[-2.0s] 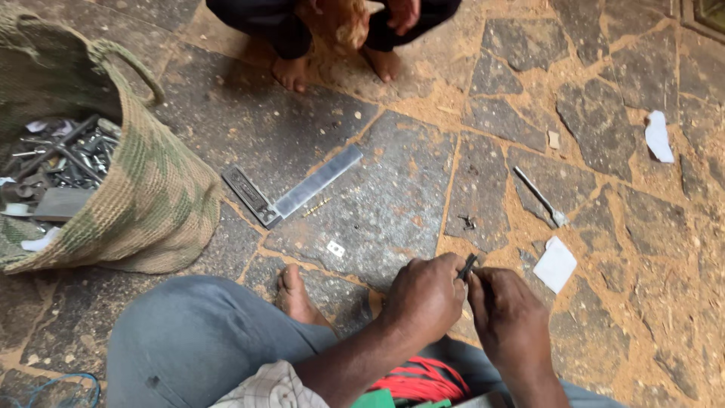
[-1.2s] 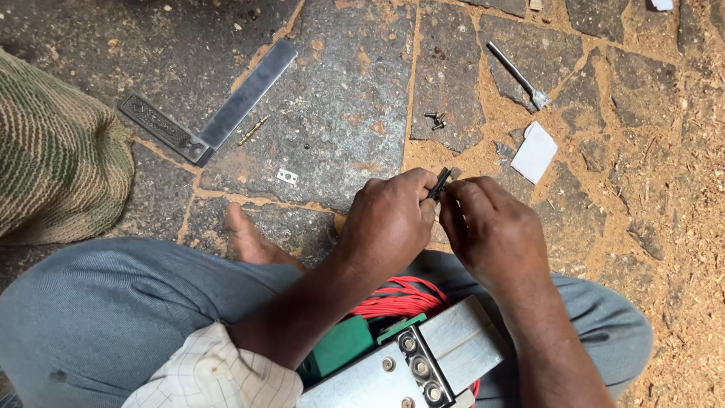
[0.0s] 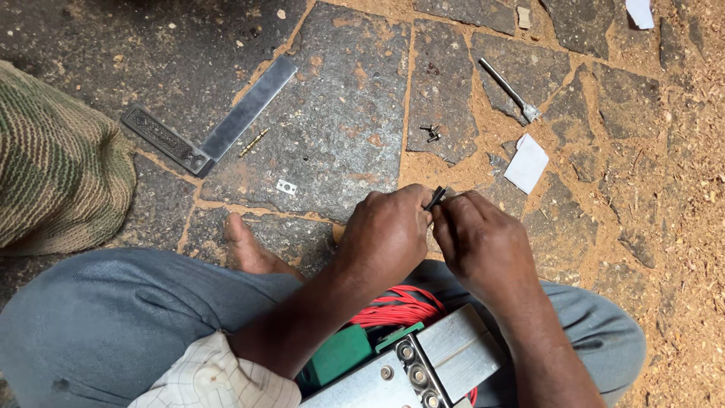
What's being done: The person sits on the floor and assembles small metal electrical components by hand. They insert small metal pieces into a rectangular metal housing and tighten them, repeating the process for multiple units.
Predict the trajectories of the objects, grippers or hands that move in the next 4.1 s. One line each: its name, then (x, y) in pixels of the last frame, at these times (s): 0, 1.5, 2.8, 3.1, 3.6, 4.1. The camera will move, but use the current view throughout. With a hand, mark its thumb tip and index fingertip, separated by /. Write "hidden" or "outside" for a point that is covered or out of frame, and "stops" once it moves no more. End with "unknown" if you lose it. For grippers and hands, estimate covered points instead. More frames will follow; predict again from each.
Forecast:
slotted metal planer blade with black holder strip: (437, 198) (339, 183) (367, 165) (364, 163) (369, 165) (369, 173)
left hand: (429, 216)/(426, 203) (334, 200)/(334, 189) (357, 177)/(356, 169) (353, 178)/(354, 169) (359, 178)/(358, 175) (358, 172)/(357, 171)
right hand: (433, 216)/(444, 207) (336, 204)/(344, 191) (362, 204)/(360, 187) (358, 206)/(357, 187) (359, 201)/(371, 197) (381, 178)/(377, 211)

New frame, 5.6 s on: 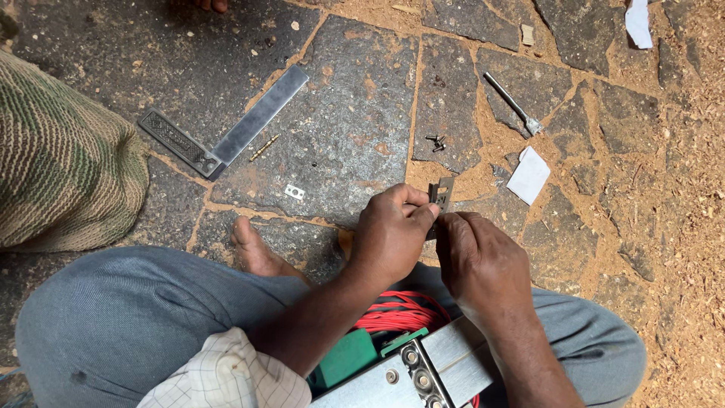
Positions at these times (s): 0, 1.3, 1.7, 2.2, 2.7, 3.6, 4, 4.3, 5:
slotted metal planer blade with black holder strip: (439, 201) (421, 197) (427, 196) (425, 198) (424, 199) (424, 196) (421, 200) (412, 203) (421, 205)
left hand: (435, 208)/(428, 203) (422, 205)/(416, 204) (423, 206)/(417, 204) (421, 208)/(417, 208) (421, 206)/(419, 207) (419, 205)/(414, 206) (416, 211)/(412, 213) stops
right hand: (442, 233)/(444, 219) (424, 232)/(427, 217) (421, 227)/(429, 218) (420, 225)/(432, 225) (421, 225)/(430, 222) (422, 234)/(425, 218) (419, 222)/(428, 232) (412, 221)/(422, 242) (413, 229)/(426, 236)

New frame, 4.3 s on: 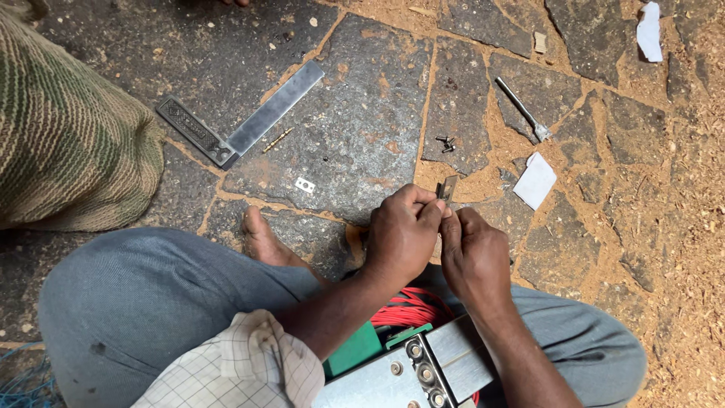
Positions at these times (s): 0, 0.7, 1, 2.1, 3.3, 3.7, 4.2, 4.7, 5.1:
slotted metal planer blade with black holder strip: (445, 192) (454, 194) (452, 203) (497, 173) (475, 225) (475, 225) (476, 215) (473, 216) (471, 211)
tiny dark screw: (324, 159) (324, 159) (324, 159) hidden (476, 219) (474, 221) hidden hidden hidden
left hand: (443, 203)/(436, 206) (449, 203)/(443, 206) (447, 200)/(439, 201) (478, 187)/(479, 177) (469, 231)/(466, 215) (466, 234)/(466, 221) (467, 234)/(462, 220) stops
right hand: (444, 211)/(453, 233) (446, 218)/(459, 227) (478, 210)/(472, 210) (288, 165)/(283, 154) (477, 225)/(484, 218) (478, 226)/(486, 215) (475, 227)/(486, 218) (475, 225)/(485, 228) (473, 227)/(481, 219)

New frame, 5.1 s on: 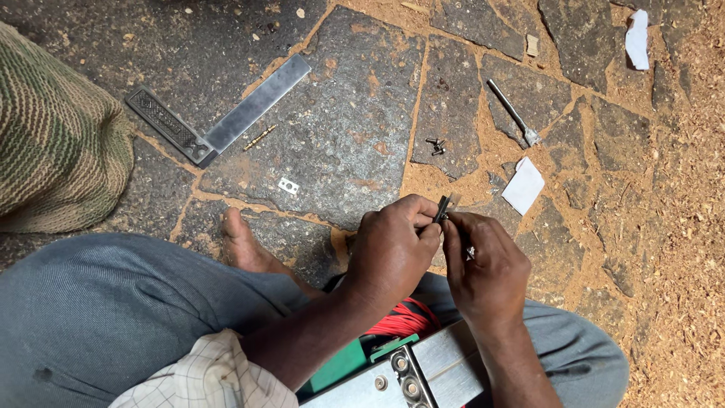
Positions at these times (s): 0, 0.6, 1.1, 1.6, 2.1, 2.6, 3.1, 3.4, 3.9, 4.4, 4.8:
slotted metal planer blade with black holder strip: (444, 210) (445, 214) (445, 216) (441, 211) (423, 180) (422, 173) (417, 175) (427, 194) (439, 194) stops
left hand: (440, 228)/(434, 214) (440, 233)/(436, 216) (440, 234)/(437, 217) (433, 221)/(432, 211) (415, 183)/(415, 173) (411, 169)/(408, 167) (415, 181)/(409, 159) (426, 206)/(422, 190) (434, 212)/(435, 190) (437, 212)/(438, 186) (434, 216)/(440, 186)
right hand: (446, 225)/(453, 218) (446, 234)/(455, 220) (448, 228)/(458, 230) (454, 220)/(445, 231) (321, 214)/(317, 183) (248, 141)/(240, 159) (360, 186)/(355, 166) (456, 204)/(460, 193) (443, 203)/(449, 203) (443, 209)/(450, 203) (444, 211)/(455, 208)

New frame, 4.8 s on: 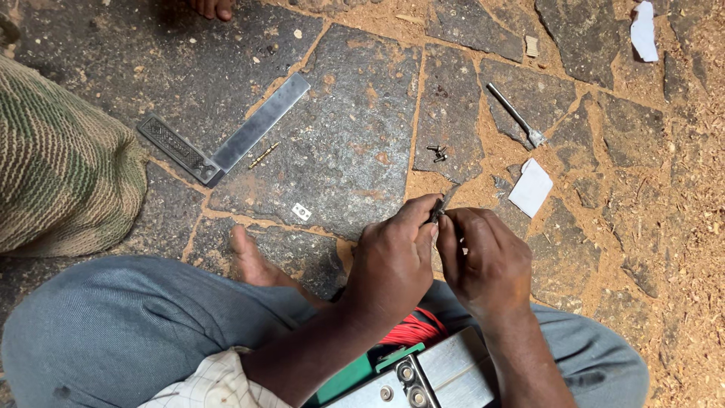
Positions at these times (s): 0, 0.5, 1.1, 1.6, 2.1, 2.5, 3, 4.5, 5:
right hand: (442, 220)/(452, 218) (447, 217)/(452, 213) (446, 222)/(454, 219) (453, 216)/(450, 217) (448, 228)/(448, 203) (449, 228)/(455, 221) (451, 227)/(459, 220) (445, 225)/(452, 215) (444, 225)/(456, 222)

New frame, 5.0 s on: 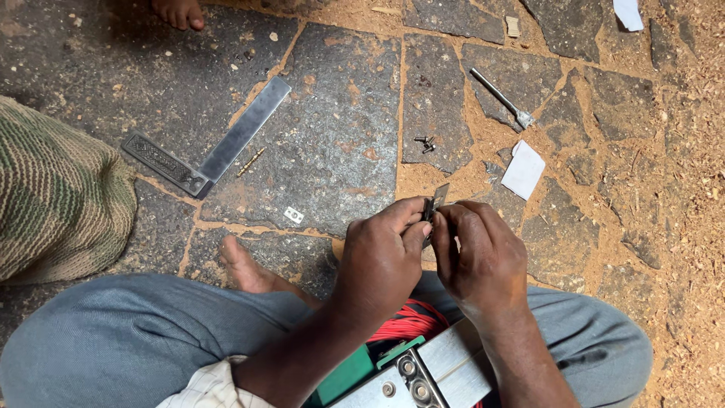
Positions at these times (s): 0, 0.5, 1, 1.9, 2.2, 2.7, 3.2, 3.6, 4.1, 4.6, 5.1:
slotted metal planer blade with black holder strip: (433, 209) (431, 205) (292, 85) (359, 143) (400, 174) (408, 185) (410, 190) (412, 191) (443, 198) (460, 207) (427, 205)
small silver plate with holes: (293, 214) (293, 214) (293, 214) hidden hidden hidden hidden hidden (442, 221) (442, 226) (437, 238)
left hand: (427, 223)/(425, 203) (422, 224)/(419, 207) (277, 101)/(283, 80) (356, 144)/(359, 129) (404, 186)/(397, 170) (411, 200)/(406, 184) (414, 202)/(409, 185) (415, 205)/(409, 181) (424, 229)/(430, 193) (418, 224)/(446, 200) (419, 219)/(414, 194)
right hand: (434, 217)/(445, 213) (441, 213)/(444, 219) (290, 228)/(306, 214) (338, 188)/(352, 188) (467, 190)/(473, 172) (432, 203)/(432, 190) (430, 207)/(430, 193) (430, 209)/(429, 195) (448, 224)/(449, 218) (460, 228)/(455, 229) (455, 237)/(447, 232)

